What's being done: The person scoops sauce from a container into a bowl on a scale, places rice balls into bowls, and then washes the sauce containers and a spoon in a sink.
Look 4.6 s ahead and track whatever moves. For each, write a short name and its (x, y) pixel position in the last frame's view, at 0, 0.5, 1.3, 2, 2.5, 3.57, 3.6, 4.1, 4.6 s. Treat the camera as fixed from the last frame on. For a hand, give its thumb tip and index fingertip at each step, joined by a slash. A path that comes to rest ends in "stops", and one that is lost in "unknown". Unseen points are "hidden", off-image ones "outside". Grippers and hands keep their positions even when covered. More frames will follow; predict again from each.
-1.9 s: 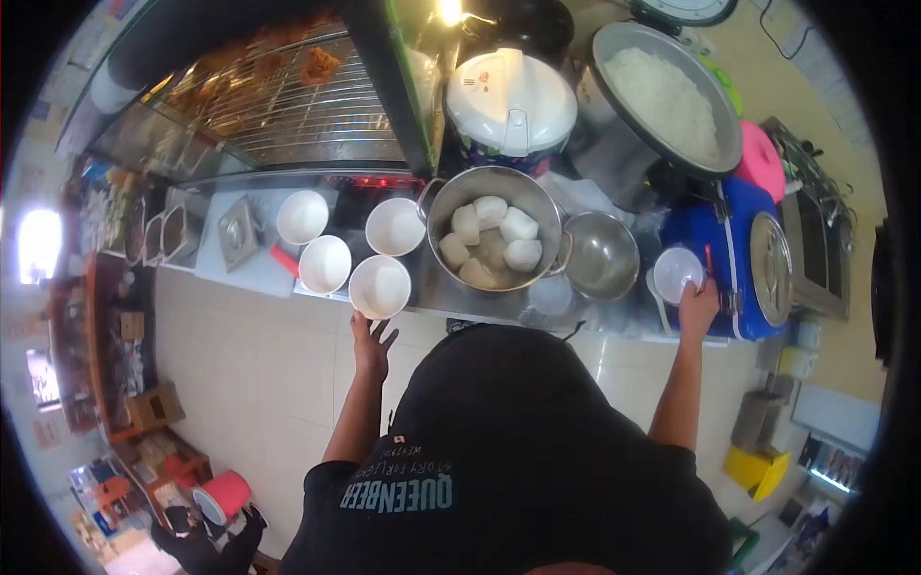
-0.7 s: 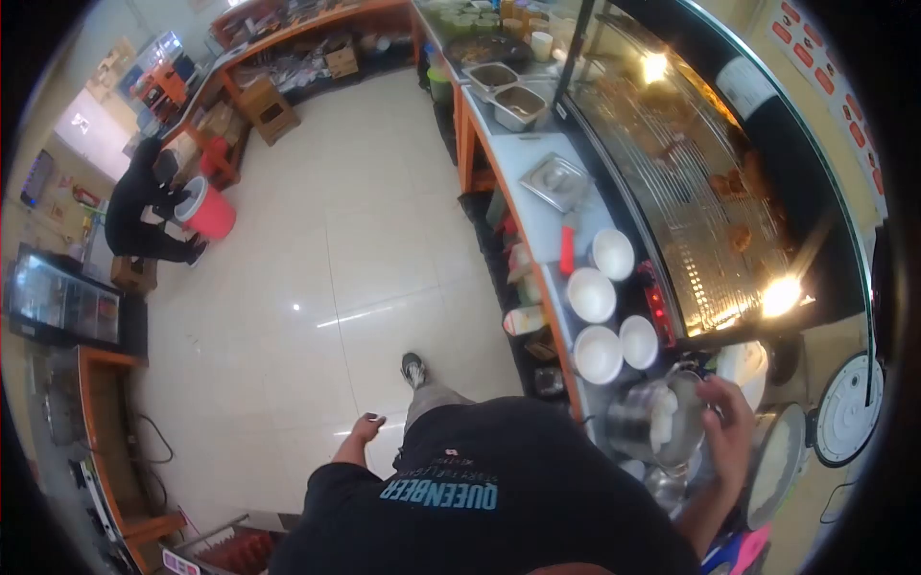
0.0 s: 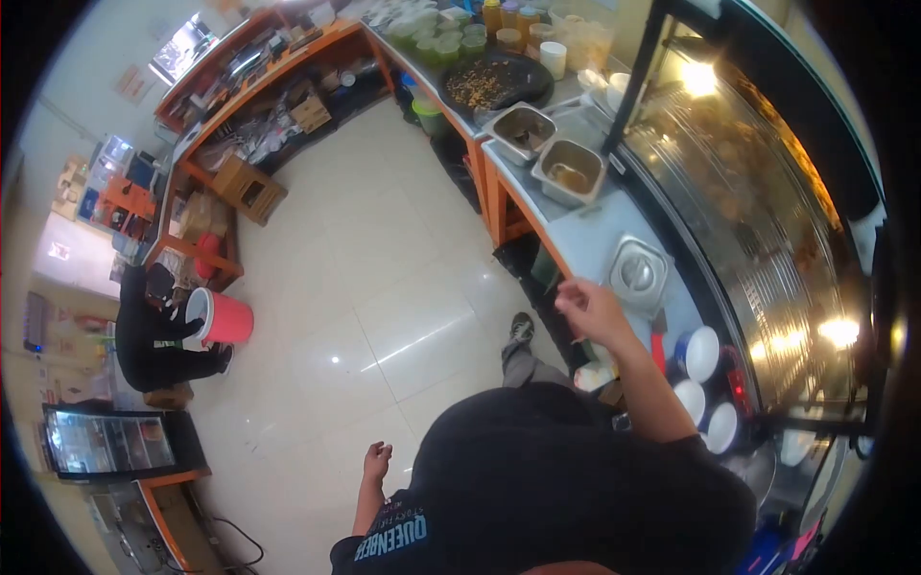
small black ladle: (530, 137) (519, 111) (507, 66) (494, 69) (500, 71) (495, 59) (497, 61) (499, 73) (499, 69)
left hand: (389, 444)/(382, 442) (396, 299)/(389, 298) (487, 129)/(489, 138) stops
right hand: (560, 305)/(564, 292) (533, 141)/(539, 136) (531, 116)/(534, 111) (513, 119)/(511, 111) (509, 121)/(513, 113) (519, 106)/(523, 106) (524, 107)/(528, 108) (516, 118)/(520, 121) (523, 110)/(524, 113)

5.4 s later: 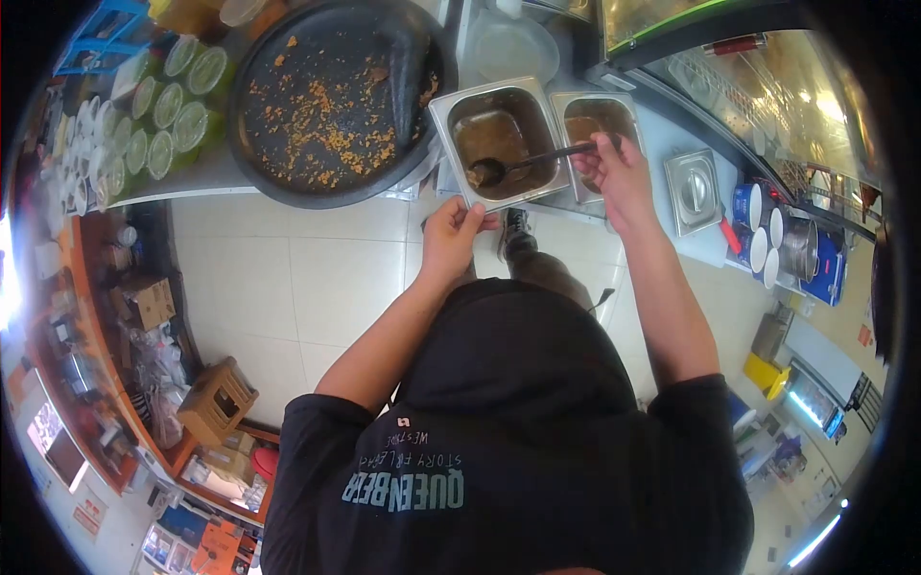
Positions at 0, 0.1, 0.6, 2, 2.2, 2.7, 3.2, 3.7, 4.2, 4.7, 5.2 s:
steel sauce pan with dark brown sauce: (499, 142) (501, 142) (499, 140) (499, 140) (499, 140) (499, 140) (499, 140) (499, 140) (505, 144) (601, 221) (745, 355)
steel sauce pan with light brown sauce: (597, 132) (597, 132) (597, 132) (597, 132) (597, 132) (597, 132) (597, 132) (597, 132) (604, 147) (681, 289) (716, 425)
small black ladle: (530, 161) (531, 161) (532, 162) (536, 164) (530, 168) (533, 165) (527, 165) (527, 181) (534, 179) (588, 228) (728, 351)
sauce-covered morsel of food: (476, 175) (476, 174) (481, 175) (522, 178) (559, 253) (598, 248) hidden hidden hidden hidden hidden
left hand: (481, 206)/(486, 210) (481, 205)/(486, 209) (466, 195)/(466, 182) (502, 174)/(508, 172) (519, 237)/(529, 236) (530, 261)/(559, 255) (535, 354)/(566, 360) (457, 195)/(446, 185) (478, 184)/(478, 176) (563, 252)/(570, 234) (734, 370)/(741, 363)
right hand: (601, 135)/(592, 140) (604, 139)/(595, 144) (602, 144)/(594, 147) (603, 141)/(594, 143) (604, 140)/(592, 141) (610, 136)/(600, 138) (606, 138)/(595, 140) (568, 207)/(570, 194) (626, 192)/(616, 201) (687, 330)/(687, 319) (708, 442)/(708, 438)

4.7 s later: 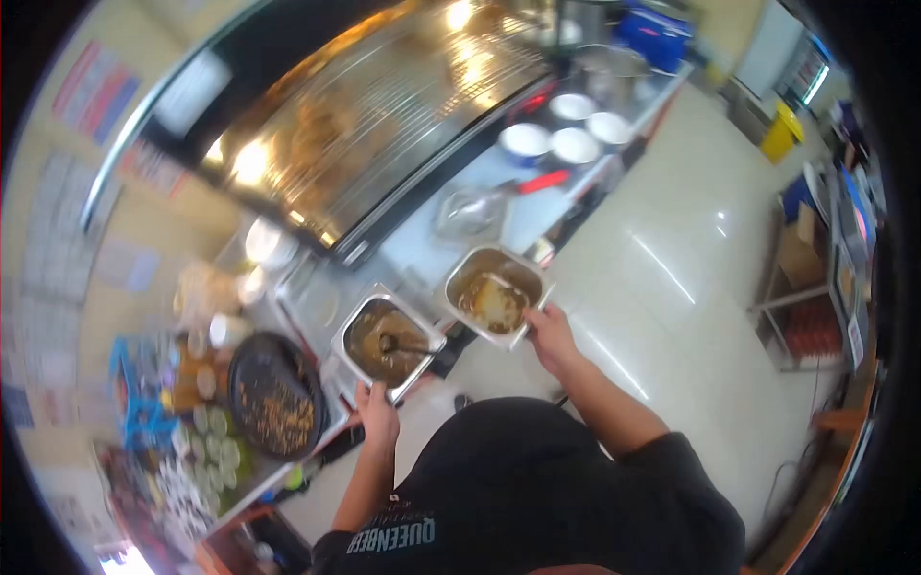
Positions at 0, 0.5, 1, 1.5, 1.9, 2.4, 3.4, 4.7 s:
steel sauce pan with dark brown sauce: (389, 344) (643, 215) (712, 123) (732, 75) (709, 41) (677, 19) (657, 1) (646, 12)
steel sauce pan with light brown sauce: (497, 293) (756, 261) (791, 199) (791, 143) (758, 60) (716, 16) (652, 8) hidden
small black ladle: (407, 346) (642, 233) (713, 140) (736, 86) (715, 49) (682, 22) (660, 7) (651, 10)
left hand: (382, 382)/(378, 369) (636, 245)/(637, 230) (704, 130)/(703, 124) (728, 78)/(729, 75) (710, 46)/(708, 43) (680, 24)/(678, 23) (667, 8)/(661, 6) (652, 16)/(649, 17)
right hand: (527, 308)/(522, 302) (756, 285)/(754, 281) (790, 230)/(789, 229) (793, 170)/(792, 169) (766, 82)/(765, 82) (723, 33)/(721, 33) (652, 22)/(649, 24) (648, 10)/(647, 10)

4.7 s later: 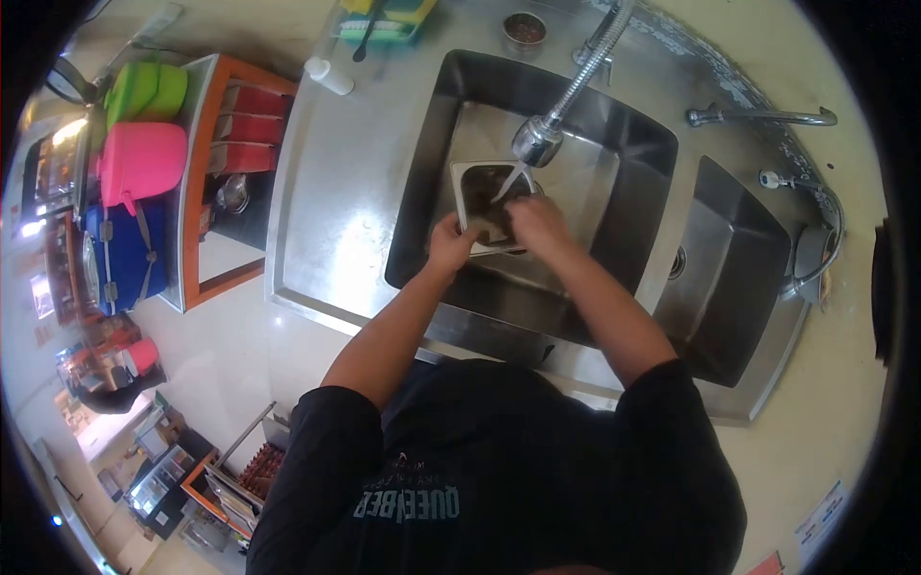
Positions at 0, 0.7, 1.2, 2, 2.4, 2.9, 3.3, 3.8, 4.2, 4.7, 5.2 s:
steel sauce pan with dark brown sauce: (492, 206) (478, 205) (539, 205) (497, 215) (481, 216) (484, 201) (491, 208) (503, 191) (501, 206) (501, 206) (496, 200)
small black ladle: (512, 227) (520, 247) (525, 259) stops
green and yellow sponge: (407, 9) (407, 9) (407, 9) (407, 9) (407, 9) (407, 9) (407, 9) (407, 9) (407, 9) (459, 54) (473, 196)
left hand: (475, 230)/(477, 221) (450, 225)/(454, 219) (538, 184)/(532, 177) (448, 190)/(485, 201) (450, 203)/(481, 207) (478, 206)/(448, 181) (480, 222)/(488, 213) (487, 206)/(475, 196) (485, 220)/(467, 211) (482, 219)/(468, 216) (476, 210)/(450, 190)
right hand: (521, 215)/(514, 210) (543, 242)/(550, 235) (546, 216)/(551, 206) (544, 221)/(540, 220) (497, 198)/(495, 193) (494, 186)/(499, 180) (501, 206)/(496, 187) (596, 78)/(611, 69) (440, 29)/outside (456, 54)/(457, 40) (468, 209)/(464, 209)

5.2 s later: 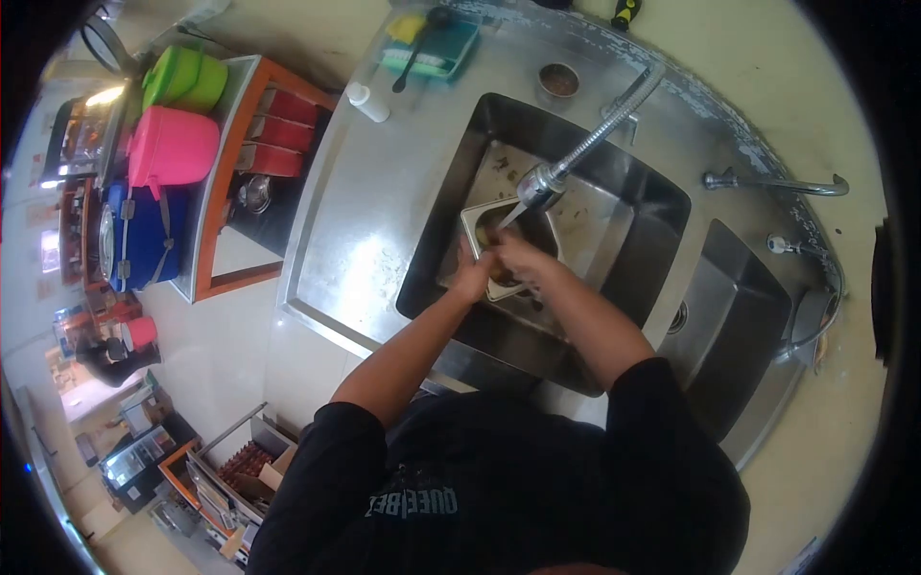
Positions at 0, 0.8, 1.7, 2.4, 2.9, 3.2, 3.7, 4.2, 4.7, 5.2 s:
steel sauce pan with dark brown sauce: (511, 244) (503, 252) (523, 254) (514, 284) (499, 254) (514, 260) (504, 254) (513, 253) (536, 258) (508, 247)
green and yellow sponge: (489, 237) (504, 233) (497, 227) (481, 219) (527, 248) (512, 248) (497, 213) (400, 60) stops
left hand: (491, 253)/(468, 229) (486, 259)/(473, 238) (497, 246)/(475, 228) (493, 279)/(476, 245) (483, 266)/(450, 245) (492, 263)/(464, 248) (477, 245)/(465, 245) (484, 254)/(487, 253) (529, 251)/(528, 250) (487, 235)/(482, 216)
right hand: (483, 250)/(479, 249) (510, 247)/(504, 243) (500, 244)/(497, 218) (493, 227)/(494, 222) (524, 266)/(521, 256) (497, 263)/(495, 259) (512, 193)/(505, 191) (513, 185)/(524, 169) (529, 308)/(537, 309) (548, 238)/(557, 226)

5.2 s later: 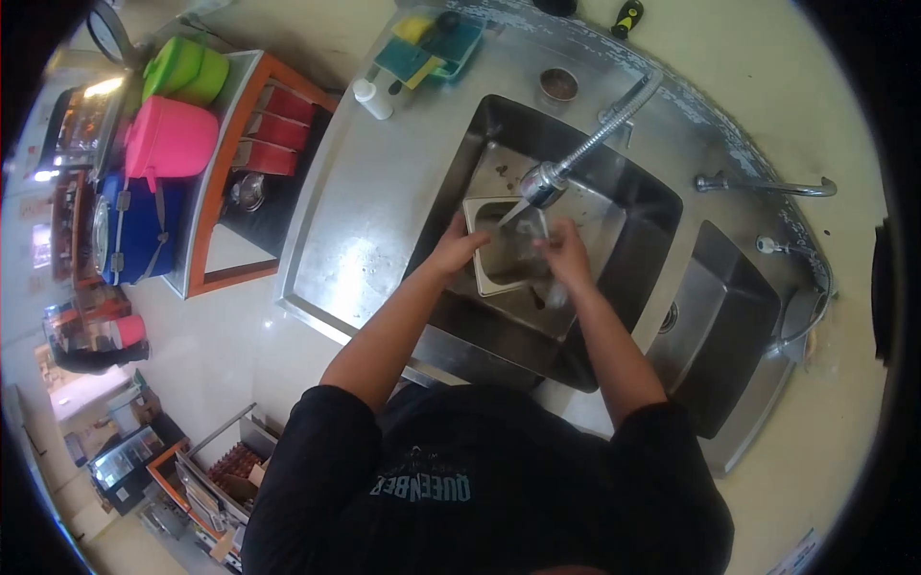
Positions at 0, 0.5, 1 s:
steel sauce pan with dark brown sauce: (507, 244) (483, 223) (533, 260)
left hand: (488, 232)/(482, 214) (462, 247)/(435, 197) (515, 245)/(530, 246)
right hand: (546, 236)/(554, 224) (527, 211)/(536, 192) (555, 305)/(562, 314)

